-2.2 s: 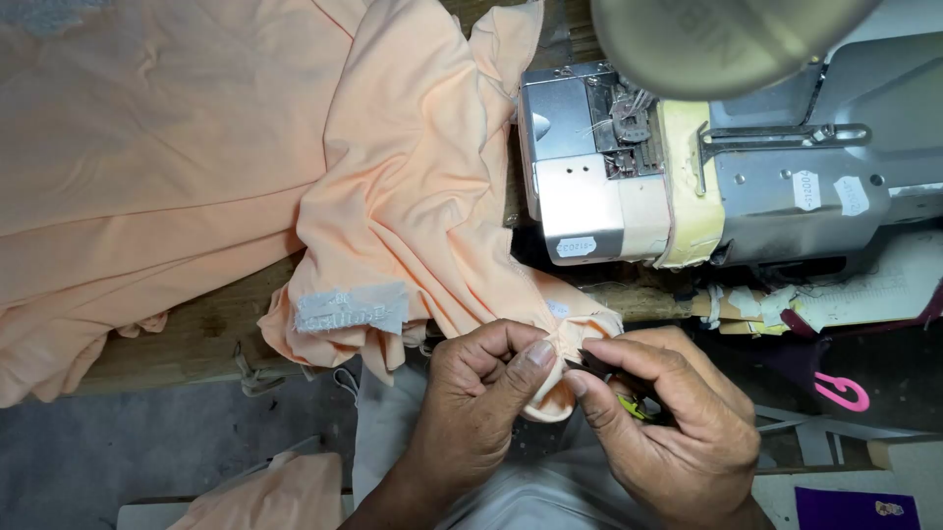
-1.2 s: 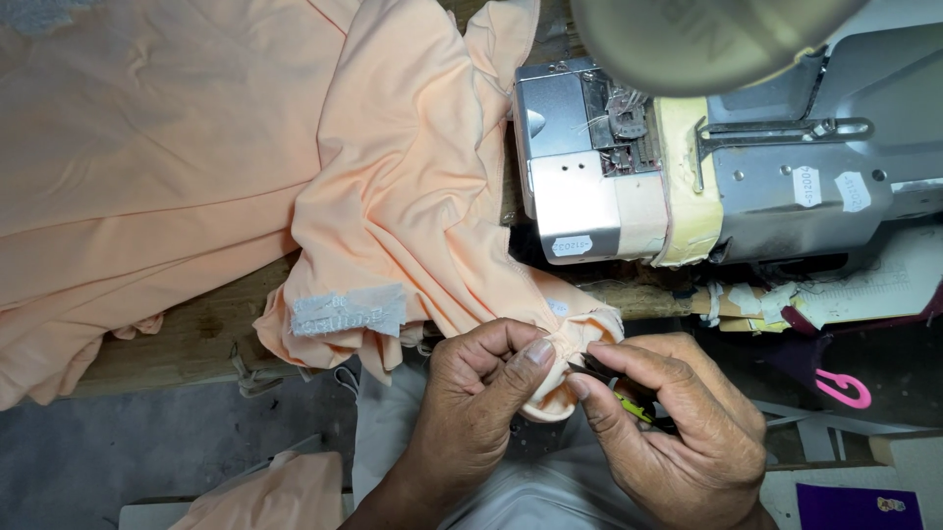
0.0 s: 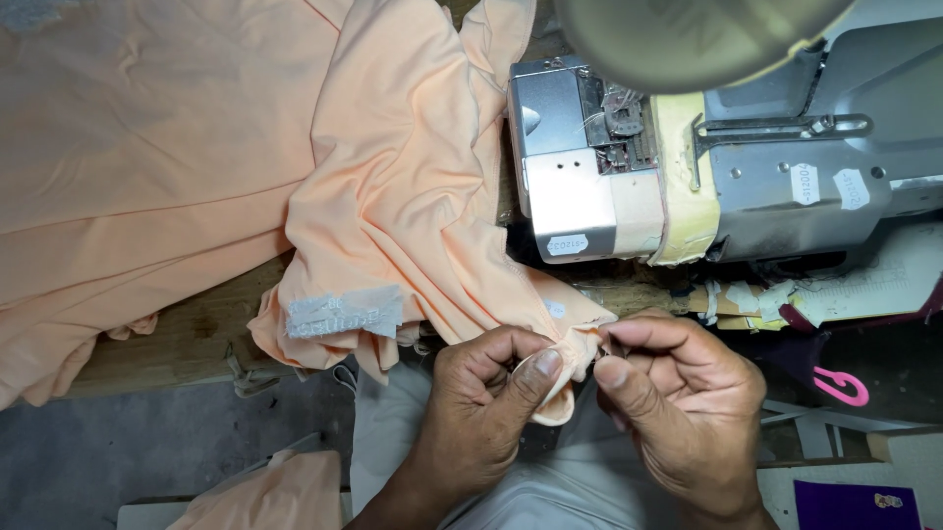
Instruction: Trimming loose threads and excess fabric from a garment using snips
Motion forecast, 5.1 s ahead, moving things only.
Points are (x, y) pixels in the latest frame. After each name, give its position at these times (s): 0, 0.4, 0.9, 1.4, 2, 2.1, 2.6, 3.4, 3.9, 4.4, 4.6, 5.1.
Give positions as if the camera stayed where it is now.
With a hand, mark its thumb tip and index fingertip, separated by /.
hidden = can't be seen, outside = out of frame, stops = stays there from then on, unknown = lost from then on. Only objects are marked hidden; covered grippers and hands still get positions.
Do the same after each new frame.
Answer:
black and yellow thread snips: (613, 353) (774, 345) (614, 423) (675, 516) (744, 431) (702, 429) (592, 420) (606, 420) stops
left hand: (560, 357)/(563, 380) (534, 357)/(538, 373) (551, 377)/(561, 395) (526, 383)/(532, 400) (521, 394)/(529, 397) (525, 398)/(530, 397) (532, 390)/(537, 400) (540, 390)/(545, 410) (533, 384)/(541, 397) (536, 383)/(541, 400) (534, 383)/(539, 400) (541, 381)/(545, 395)
right hand: (607, 365)/(613, 331) (782, 362)/(783, 302) (567, 392)/(576, 368) (600, 492)/(608, 500) (697, 405)/(689, 403) (666, 465)/(648, 379) (554, 414)/(569, 366) (567, 409)/(572, 365) (567, 412)/(581, 369) (561, 414)/(572, 367) (561, 414)/(572, 367) (558, 407)/(568, 364)

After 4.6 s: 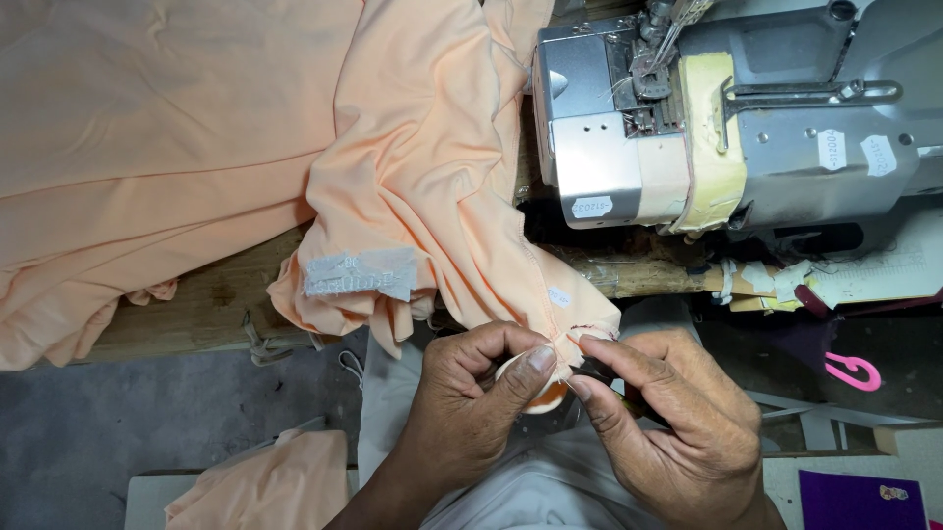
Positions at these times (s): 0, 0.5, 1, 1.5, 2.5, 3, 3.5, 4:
black and yellow thread snips: (616, 384) (618, 388) (618, 407) (660, 452) (708, 470) (607, 479) (604, 457) (657, 423)
left hand: (551, 354)/(554, 371) (557, 351)/(561, 366) (557, 359)/(556, 380) (538, 352)/(539, 369) (553, 374)/(558, 387) (496, 326)/(504, 313) (558, 372)/(532, 292) (570, 380)/(555, 294)
right hand: (578, 381)/(590, 336) (575, 375)/(585, 334) (571, 394)/(589, 361) (582, 432)/(597, 397) (614, 460)/(612, 420) (562, 416)/(569, 404) (561, 407)/(563, 392) (587, 375)/(593, 361)

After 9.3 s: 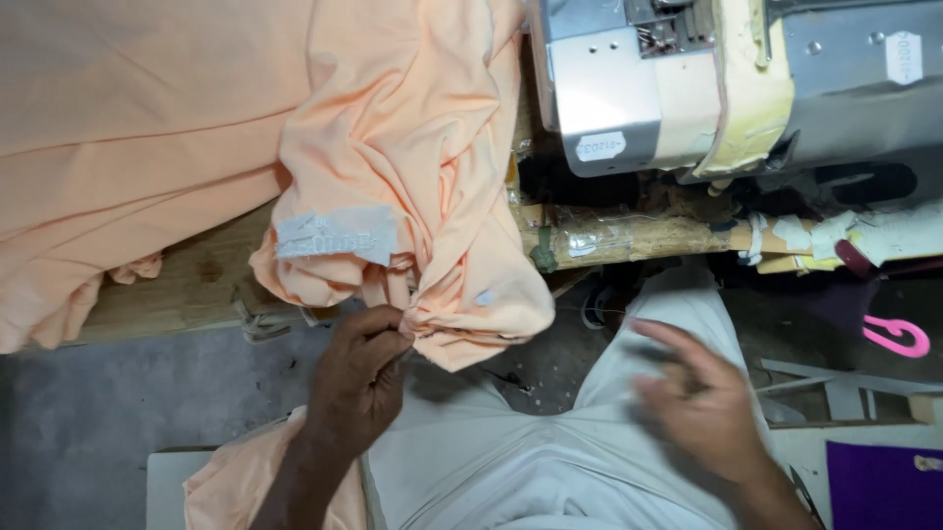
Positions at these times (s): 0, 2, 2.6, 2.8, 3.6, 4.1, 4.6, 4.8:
peach shirt: (417, 165) (415, 118) (415, 124) (415, 122) (408, 115) (419, 113) (391, 119) (399, 107)
black and yellow thread snips: hidden hidden (499, 338) (530, 355) (502, 355) (486, 355) (566, 360) (599, 362)
left hand: (400, 353)/(406, 338) (449, 273)/(385, 222) (374, 260)/(369, 209) (368, 256)/(335, 187) (413, 263)/(291, 127) (401, 232)/(327, 109) (418, 273)/(381, 176) (436, 286)/(443, 230)
right hand: (653, 374)/(648, 330) (894, 460)/(874, 446) (458, 339)/(463, 352) (481, 360)/(483, 370) (842, 382)/(870, 397) (432, 379)/(421, 321) unknown

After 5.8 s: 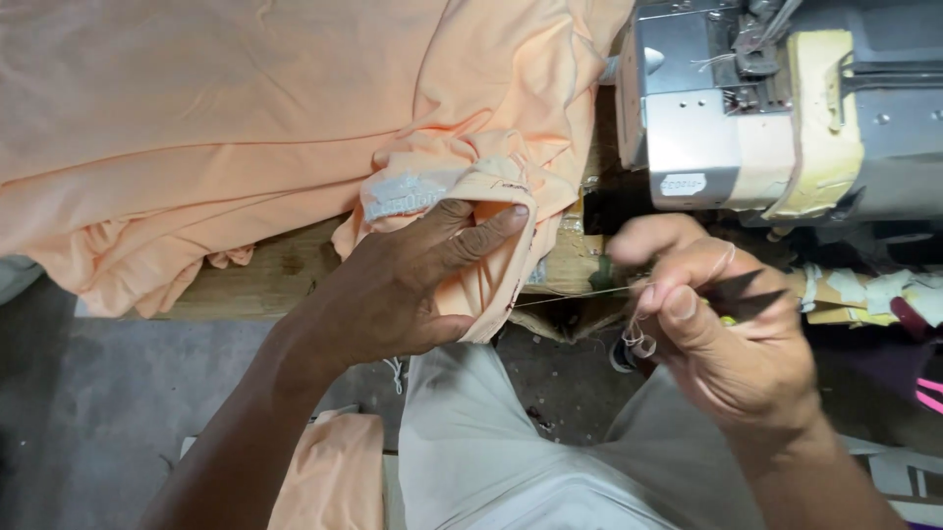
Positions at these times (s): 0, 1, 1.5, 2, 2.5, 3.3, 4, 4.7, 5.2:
peach shirt: (483, 144) (489, 150) (493, 152) (490, 157) (491, 160) (489, 161) stops
black and yellow thread snips: (734, 303) (637, 337) (633, 376) (637, 389) (641, 385) (647, 383) (642, 406) (630, 429) (635, 424)
left hand: (465, 303)/(521, 216) (537, 326)/(546, 305) (559, 354)/(548, 365) (495, 335)/(491, 346) (560, 372)/(564, 369) (506, 340)/(496, 352) (553, 410)/(560, 405) (503, 395)/(500, 378) (550, 403)/(552, 390)
right hand: (666, 299)/(646, 304) (583, 328)/(577, 344) (577, 356)/(569, 349) (586, 370)/(579, 369) (589, 371)/(583, 368) (591, 377)/(596, 388) (578, 402)/(572, 392) (577, 406)/(570, 404) (575, 405)/(570, 393)

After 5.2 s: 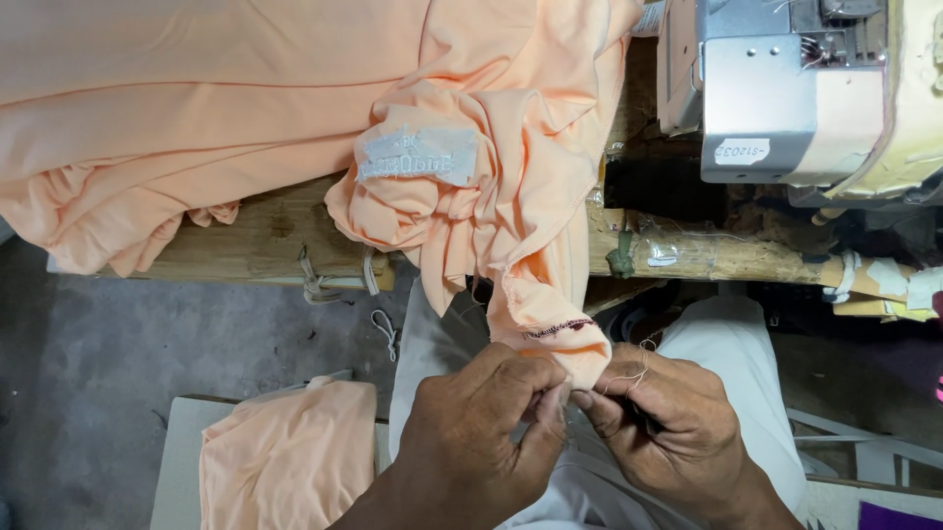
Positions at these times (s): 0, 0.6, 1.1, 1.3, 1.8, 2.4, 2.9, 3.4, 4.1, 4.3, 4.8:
black and yellow thread snips: (644, 420) (656, 427) (634, 436) (644, 430) (645, 427) (659, 419) (647, 436) (634, 444) (746, 426) (764, 425) (798, 378)
left hand: (554, 393)/(558, 380) (530, 397)/(530, 399) (551, 397)/(556, 392) (537, 412)/(544, 409) (565, 400)/(564, 398) (567, 411)/(564, 396) (563, 407)/(566, 400) (530, 422)/(534, 429) (504, 379)/(495, 389) (506, 391)/(498, 403) (494, 422)/(479, 448)
right hand: (581, 396)/(575, 382) (594, 400)/(584, 384) (584, 410)/(571, 382) (594, 405)/(582, 383) (591, 403)/(579, 384) (596, 404)/(594, 399) (594, 409)/(583, 387) (589, 422)/(568, 390) (672, 413)/(668, 423) (705, 404)/(701, 412) (745, 337)/(729, 353)

